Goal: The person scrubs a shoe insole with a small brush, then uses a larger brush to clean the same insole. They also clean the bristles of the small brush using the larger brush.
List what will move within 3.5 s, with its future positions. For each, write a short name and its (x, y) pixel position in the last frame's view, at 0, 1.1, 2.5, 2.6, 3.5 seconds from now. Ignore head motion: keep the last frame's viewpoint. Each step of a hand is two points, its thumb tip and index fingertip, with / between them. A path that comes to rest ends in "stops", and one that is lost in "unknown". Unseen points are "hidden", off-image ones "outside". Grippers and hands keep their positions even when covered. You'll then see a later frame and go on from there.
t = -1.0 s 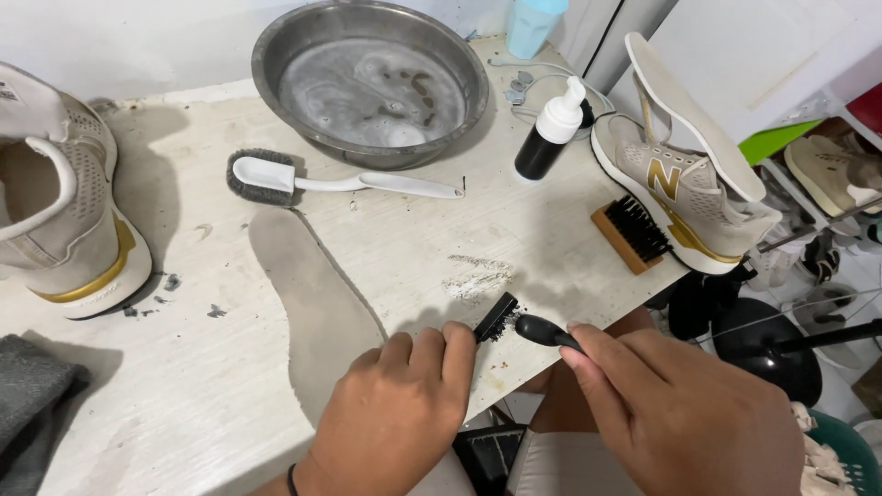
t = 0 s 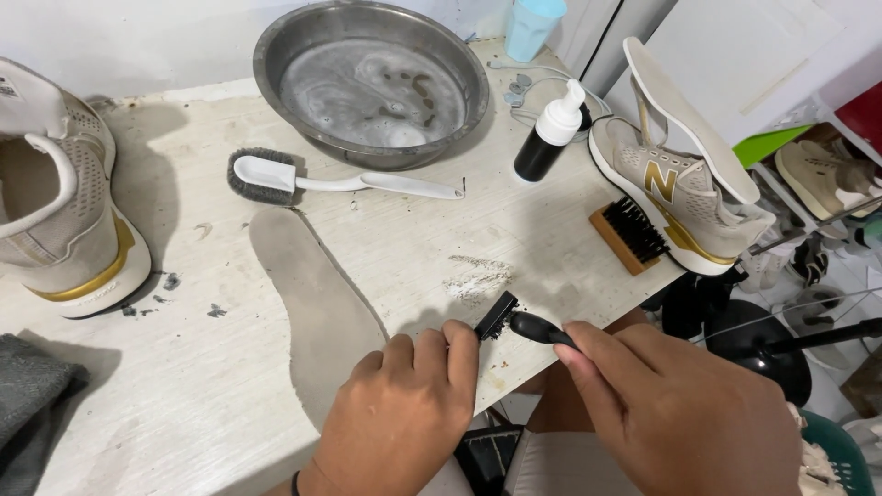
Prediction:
small black brush with narrow rectangular head: (492, 318) (479, 326) (485, 345) (486, 347) (453, 301)
black brush with oval head and curved handle: (543, 331) (523, 347) (518, 369) (523, 364) (542, 285)
left hand: (429, 337)/(432, 349) (473, 356)/(471, 405) (473, 379)/(453, 405) (475, 383)/(451, 407) (444, 333)/(449, 375)
right hand: (582, 339)/(578, 329) (531, 355)/(498, 365) (521, 382)/(527, 407) (528, 374)/(534, 403) (556, 310)/(547, 297)

